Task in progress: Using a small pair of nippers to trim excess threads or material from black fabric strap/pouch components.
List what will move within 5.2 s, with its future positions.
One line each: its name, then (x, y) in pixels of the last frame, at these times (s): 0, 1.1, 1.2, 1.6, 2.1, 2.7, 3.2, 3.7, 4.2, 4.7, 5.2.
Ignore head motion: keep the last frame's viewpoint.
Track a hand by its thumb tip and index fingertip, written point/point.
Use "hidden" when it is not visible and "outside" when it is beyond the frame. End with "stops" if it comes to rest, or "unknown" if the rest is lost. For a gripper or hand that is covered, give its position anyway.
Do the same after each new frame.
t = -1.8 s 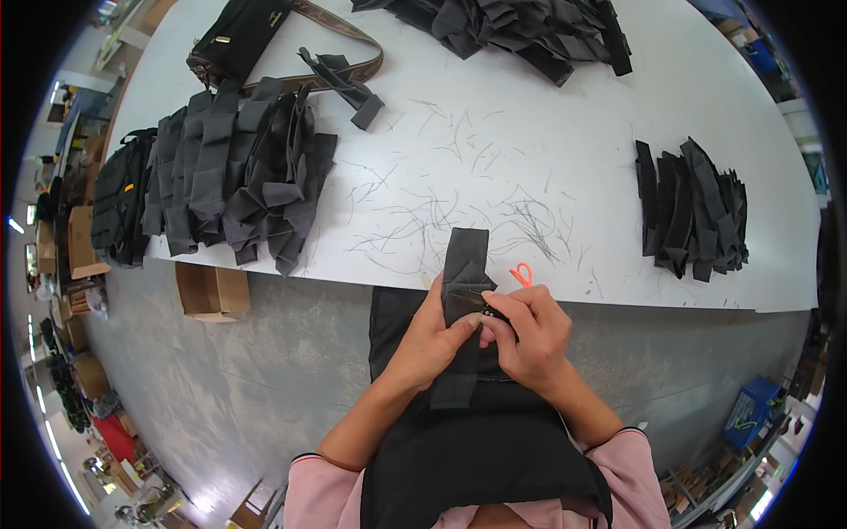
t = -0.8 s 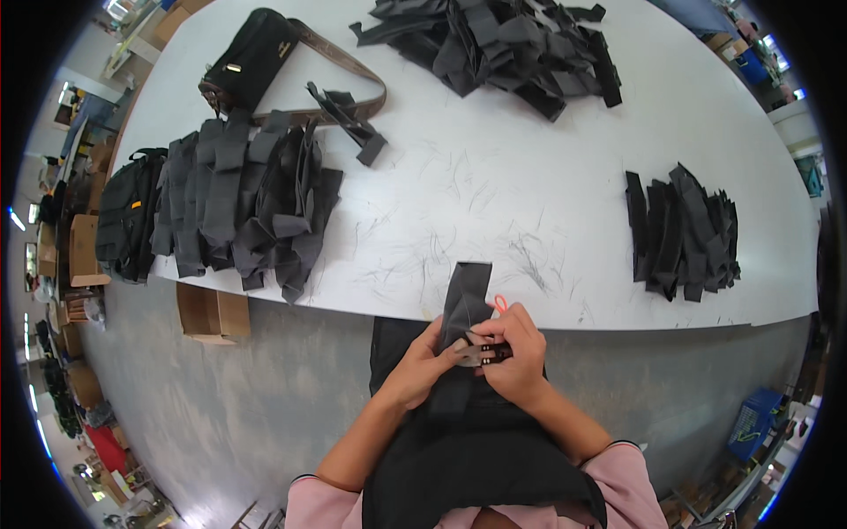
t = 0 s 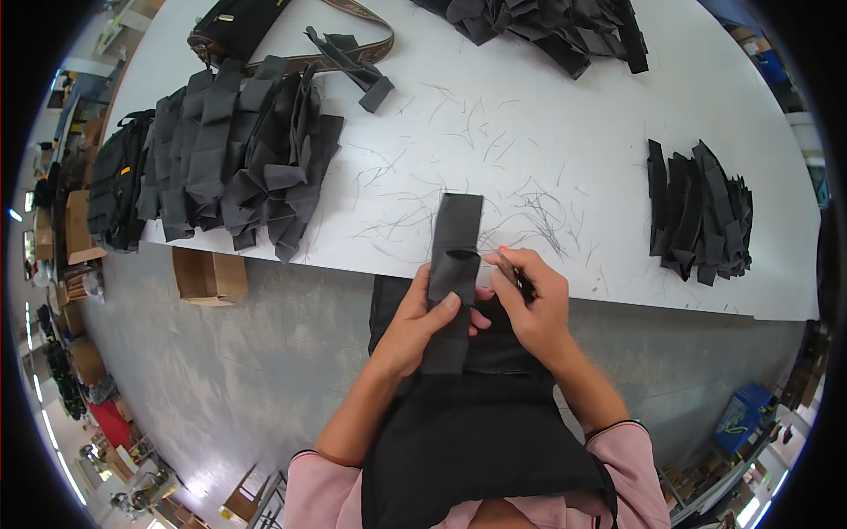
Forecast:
dark fabric strap with sewn loops: (453, 280) (444, 278) (445, 278) (447, 278) (455, 279) (459, 287) (460, 292) (463, 303) (468, 299) (455, 295) (460, 298)
thread nippers with orange cord: (511, 275) (486, 308) (486, 309) (493, 305) (479, 329) (487, 294) (483, 305) (483, 311) (489, 314) (525, 282) (513, 283)
left hand: (459, 293)/(459, 266) (439, 291)/(451, 255) unknown
right hand: (491, 278)/(490, 260) (490, 320)/(488, 298) (491, 319)/(488, 297) (488, 311)/(490, 285) (475, 305)/(466, 297) (481, 308)/(480, 286) (484, 313)/(482, 292) (488, 318)/(484, 301) (491, 321)/(489, 303) (520, 289)/(526, 267) (511, 289)/(517, 271)

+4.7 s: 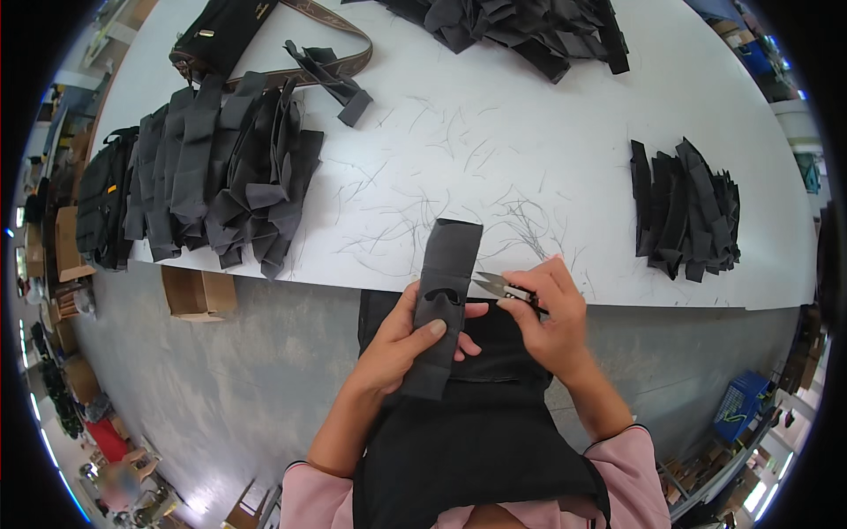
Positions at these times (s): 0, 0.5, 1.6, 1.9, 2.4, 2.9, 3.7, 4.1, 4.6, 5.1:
dark fabric strap with sewn loops: (441, 307) (445, 310) (443, 311) (451, 314) (458, 314) (459, 313) (449, 301) (401, 259) (418, 260) (418, 257)
thread nippers with orange cord: (510, 291) (497, 292) (506, 295) (493, 290) (489, 296) (480, 292) (479, 273) (479, 337) (463, 342) (457, 348)
left hand: (447, 320)/(451, 280) (450, 323)/(453, 285) (449, 322)/(456, 294) (456, 324)/(451, 280) (465, 328)/(460, 282) (463, 328)/(459, 285) (455, 309)/(460, 283) (392, 248)/(405, 240) (409, 243)/(424, 241) (403, 241)/(423, 236)
right hand: (505, 298)/(509, 276) (496, 299)/(501, 280) (503, 300)/(506, 284) (491, 295)/(494, 276) (490, 300)/(484, 280) (498, 304)/(483, 278) (481, 277)/(478, 263) (479, 343)/(479, 325) (468, 348)/(465, 332) (457, 356)/(457, 339)

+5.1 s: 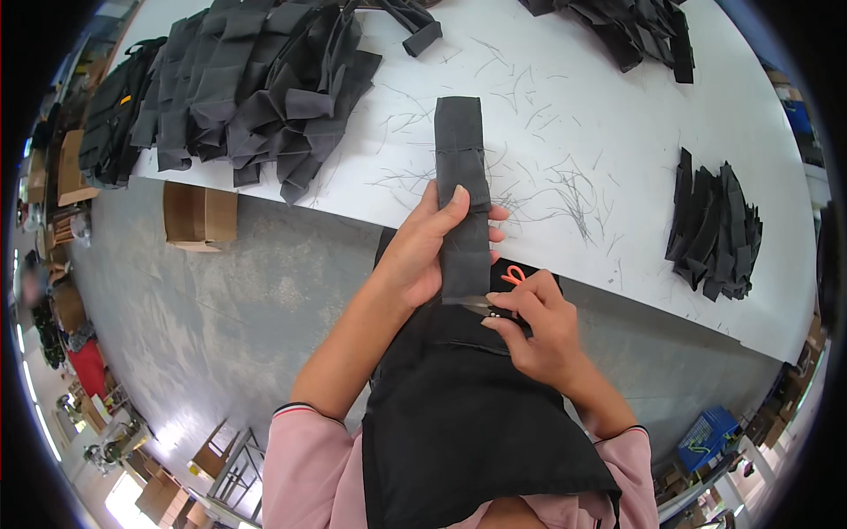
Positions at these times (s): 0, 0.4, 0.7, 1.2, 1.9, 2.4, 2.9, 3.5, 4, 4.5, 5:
dark fabric strap with sewn loops: (470, 204) (470, 206) (469, 204) (469, 201) (462, 210) (464, 210) (468, 213) (477, 219) (483, 222) (484, 225) (485, 228)
thread nippers with orange cord: (494, 309) (484, 307) (498, 310) (513, 298) (504, 324) (508, 286) (514, 295) (509, 298) (512, 302) stops
left hand: (460, 182)/(476, 183) (457, 181)/(476, 184) (456, 179)/(474, 182) (459, 180)/(471, 180) (458, 177)/(461, 179) (458, 182)/(463, 185) (462, 186)/(467, 187) (470, 193)/(477, 193) (480, 197)/(480, 190) (482, 201)/(479, 190) (485, 202)/(483, 193)
right hand: (491, 318)/(498, 299) (487, 313)/(491, 299) (493, 314)/(500, 297) (495, 293)/(500, 258) (496, 324)/(495, 298) (508, 296)/(511, 271) (511, 306)/(519, 279) (515, 311)/(518, 284) (520, 315)/(517, 291) stops

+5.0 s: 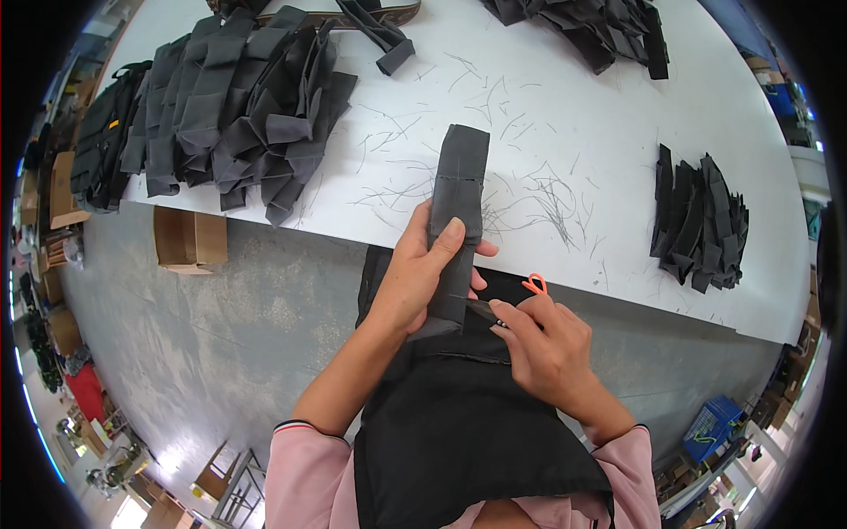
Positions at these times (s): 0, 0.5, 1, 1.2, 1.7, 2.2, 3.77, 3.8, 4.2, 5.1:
dark fabric strap with sewn loops: (463, 241) (467, 244) (464, 243) (465, 241) (469, 261) (477, 289) (456, 294) (455, 292) (455, 284) (452, 298)
thread nippers with orange cord: (494, 316) (501, 316) (477, 315) (483, 314) (506, 268) (509, 219) (511, 292) (506, 289) (508, 283) (507, 277)
left hand: (460, 216)/(460, 206) (464, 220)/(464, 211) (451, 215)/(468, 222) (449, 213)/(471, 223) (469, 294)/(452, 222) (489, 321)/(458, 297) (465, 305)/(467, 281) (466, 305)/(468, 281) (467, 300)/(462, 282) (465, 279)/(451, 277)
right hand: (504, 329)/(498, 306) (506, 327)/(504, 309) (482, 328)/(485, 311) (489, 323)/(490, 311) (494, 262)/(495, 240) (484, 229)/(484, 236) (504, 300)/(508, 279) (501, 299)/(504, 278) (494, 293)/(504, 275) (499, 286)/(506, 270)

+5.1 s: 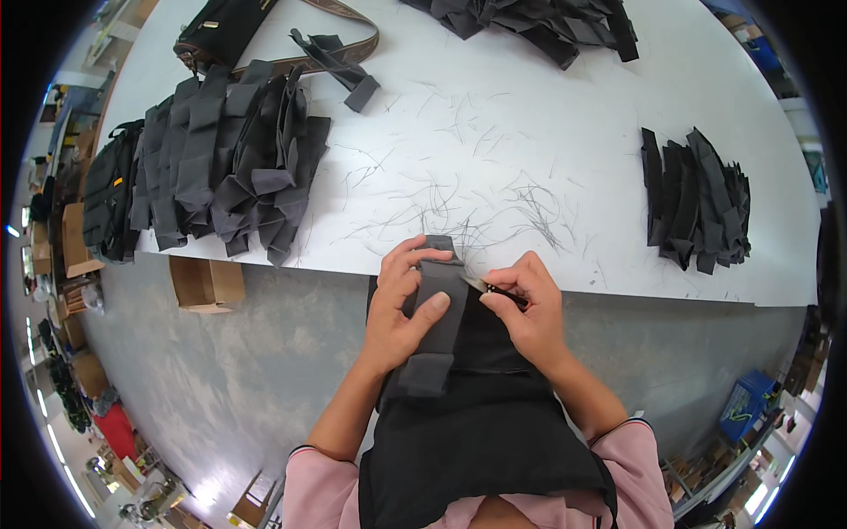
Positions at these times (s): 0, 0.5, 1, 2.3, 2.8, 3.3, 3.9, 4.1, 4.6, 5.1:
dark fabric strap with sewn loops: (439, 317) (432, 267) (447, 270) (446, 269) (445, 270) (441, 275) (452, 268) (456, 279) (458, 298) (465, 293)
thread nippers with orange cord: (492, 291) (481, 373) (489, 279) (486, 283) (485, 284) (482, 288) (515, 274) (489, 311) (485, 264) (498, 272)
left hand: (448, 299)/(438, 297) (420, 209)/(419, 241) (448, 287)/(440, 255) (459, 280)/(452, 279) (460, 283)/(450, 283) (460, 284)/(448, 282) (452, 276)/(448, 287) (444, 266)/(443, 285) (440, 273)/(457, 296) (433, 266)/(452, 280)
right hand: (486, 300)/(490, 284) (478, 356)/(467, 330) (464, 291)/(470, 288) (484, 287)/(490, 264) (481, 289)/(488, 269) (479, 292)/(487, 270) (501, 293)/(512, 263) (483, 306)/(475, 269) (460, 255)/(470, 258) (465, 275)/(472, 270)

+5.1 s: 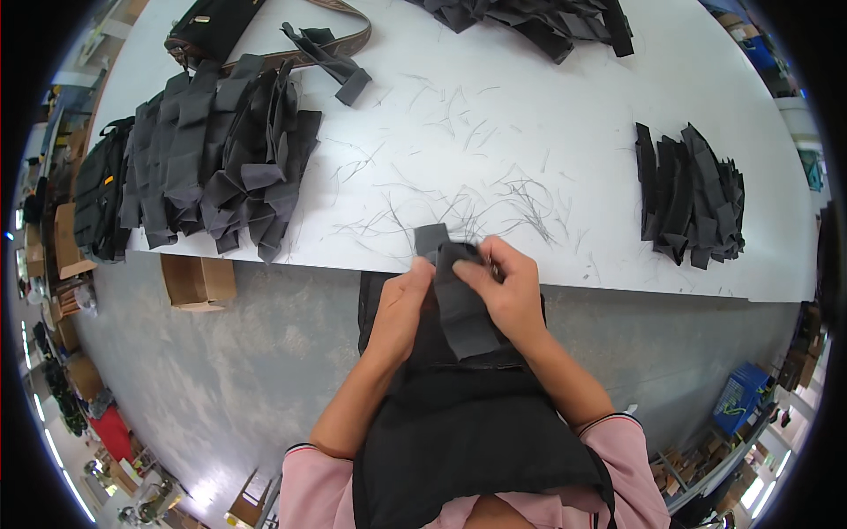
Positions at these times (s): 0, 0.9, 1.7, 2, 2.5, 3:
thread nippers with orange cord: (491, 267) (478, 312) (491, 312) (478, 316) (495, 309) (487, 318)
left hand: (425, 261)/(444, 275) (439, 256)/(450, 266) (444, 263)/(454, 267) stops
right hand: (457, 270)/(465, 265) (484, 321)/(482, 297) (486, 325)/(493, 304) (477, 328)/(486, 308) (487, 323)/(496, 303) (487, 329)/(494, 311)

